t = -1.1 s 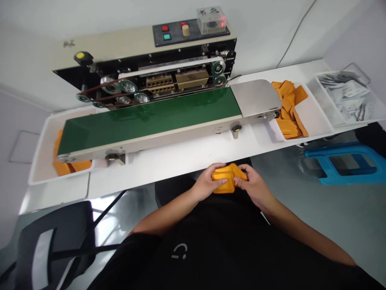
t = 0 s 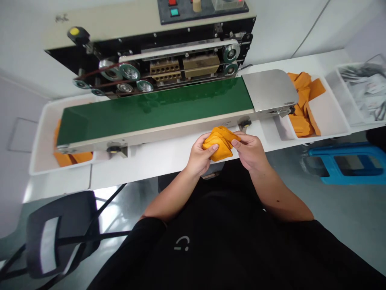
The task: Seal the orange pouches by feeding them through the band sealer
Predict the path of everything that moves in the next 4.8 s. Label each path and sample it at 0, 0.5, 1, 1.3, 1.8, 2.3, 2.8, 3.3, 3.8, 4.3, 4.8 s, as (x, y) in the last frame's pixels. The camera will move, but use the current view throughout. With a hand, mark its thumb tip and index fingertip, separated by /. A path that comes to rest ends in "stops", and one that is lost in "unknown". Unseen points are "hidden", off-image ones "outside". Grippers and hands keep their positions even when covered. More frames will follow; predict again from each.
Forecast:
bunch of orange pouches: (221, 143) (219, 142) (214, 142) (210, 143) (199, 138) (200, 140) (214, 137) (205, 143) (202, 140) (201, 138) (214, 140)
orange pouch: hidden hidden (235, 124) (256, 90) (243, 67) (214, 72) stops
orange pouch: hidden hidden hidden hidden hidden hidden hidden (239, 103) (252, 71) (228, 70) (201, 74)
left hand: (217, 145)/(213, 134) (213, 144)/(210, 137) (211, 142)/(208, 136) (206, 143)/(203, 138) (194, 138)/(191, 132) (196, 140)/(193, 133) (210, 138)/(205, 132) (204, 139)/(199, 135) (200, 136)/(195, 133) (200, 135)/(195, 130) (213, 136)/(208, 130)
right hand: (229, 141)/(228, 140) (232, 134)/(231, 135) (233, 131)/(239, 125) (254, 94)/(259, 91) (240, 72)/(247, 70) (243, 92)/(247, 87) (221, 128)/(220, 130) (239, 103)/(240, 106) (254, 79)/(257, 78) (243, 65)/(243, 69) (222, 136)/(219, 140)

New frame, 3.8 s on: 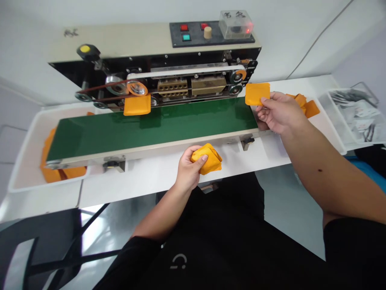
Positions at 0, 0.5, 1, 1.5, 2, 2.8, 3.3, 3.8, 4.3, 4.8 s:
bunch of orange pouches: (207, 159) (207, 157) (219, 158) (224, 158) (223, 155) (219, 164) (219, 166) (219, 161) (214, 161) hidden
orange pouch: (258, 94) (235, 92) (210, 95) (210, 95) (210, 95) (210, 95) (210, 95) (210, 95) hidden hidden
orange pouch: hidden hidden hidden hidden hidden (255, 95) (239, 87) (66, 122) stops
orange pouch: hidden hidden hidden hidden hidden hidden hidden hidden (227, 158) (268, 119)
left hand: (207, 155)/(200, 150) (207, 154)/(200, 148) (220, 156)/(213, 147) (226, 162)/(222, 150) (221, 160)/(217, 160) (217, 165)/(218, 161) (218, 167)/(218, 164) (217, 161)/(216, 157) stops
right hand: (259, 101)/(262, 100) (249, 88)/(249, 91) (228, 156)/(224, 158) (234, 153)/(234, 154) (236, 149)/(235, 150) (264, 104)/(271, 95) (251, 96)/(254, 90) (249, 136)/(249, 135) (228, 160)/(231, 156) (272, 130)/(282, 119)

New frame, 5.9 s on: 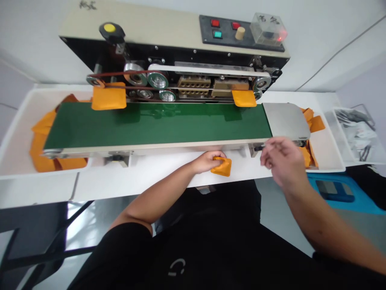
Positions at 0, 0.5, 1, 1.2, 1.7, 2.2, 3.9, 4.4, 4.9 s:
orange pouch: (221, 166) (227, 164) (231, 171) (246, 172) (283, 103) (260, 98) (167, 98) stops
bunch of orange pouches: hidden hidden hidden hidden hidden hidden (314, 125) (330, 124) (351, 122)
left hand: (226, 164)/(225, 162) (229, 161)/(224, 161) (229, 175)/(226, 171) (229, 173)/(230, 167) (229, 171)/(230, 166) (228, 171)/(229, 166) (227, 166)/(229, 163) stops
right hand: (264, 145)/(268, 145) (227, 170)/(228, 169) (231, 172)/(232, 162) (248, 170)/(247, 163) (288, 109)/(290, 101) (269, 102)/(271, 96) (310, 133)/(317, 129) unknown

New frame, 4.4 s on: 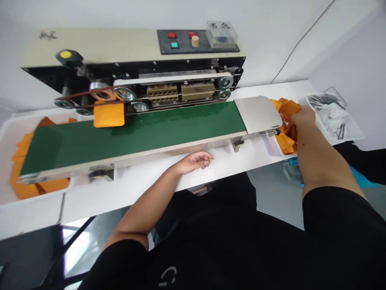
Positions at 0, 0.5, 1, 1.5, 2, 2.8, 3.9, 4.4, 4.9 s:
bunch of orange pouches: (300, 110) (316, 106) (264, 164) (227, 187) (227, 169) (223, 156) (229, 157) (208, 165) (207, 167)
orange pouch: hidden hidden hidden hidden hidden hidden hidden (257, 120) (243, 97)
left hand: (209, 163)/(212, 160) (208, 163)/(211, 160) (221, 183)/(224, 171) (229, 177)/(224, 172) (226, 167)/(221, 156) (223, 157)/(215, 146) (222, 164)/(220, 155) (204, 166)/(204, 159) (203, 169)/(206, 162)

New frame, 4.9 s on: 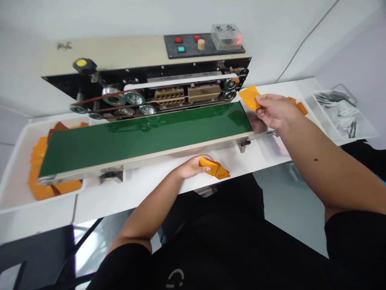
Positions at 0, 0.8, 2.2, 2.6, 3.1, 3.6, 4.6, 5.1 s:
bunch of orange pouches: (214, 168) (214, 168) (216, 160) (212, 162) stops
orange pouch: (250, 97) (225, 99) (225, 99) (225, 99) (225, 99) (225, 99) hidden hidden
orange pouch: hidden hidden hidden (242, 150) (255, 141) (268, 147) (236, 97) (211, 105)
right hand: (255, 99)/(260, 101) (248, 105)/(252, 106) (227, 161)/(228, 160) (253, 149)/(252, 152) (254, 150)/(260, 137) (266, 146)/(264, 144) (238, 100)/(240, 95) (244, 135)/(248, 126)

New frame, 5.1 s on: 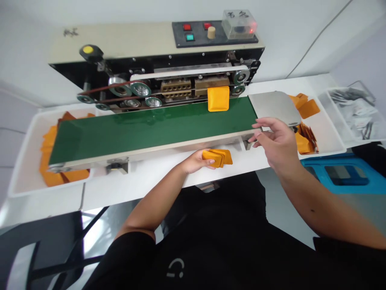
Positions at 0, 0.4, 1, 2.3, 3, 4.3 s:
orange pouch: (218, 98) (218, 98) (219, 117) (225, 95) stops
orange pouch: hidden hidden hidden hidden (230, 152) (267, 134)
right hand: (252, 131)/(256, 122) (214, 117)/(214, 108) (226, 122)/(228, 114) (254, 125)/(262, 127) (235, 154)/(233, 158) (263, 143)/(271, 133)

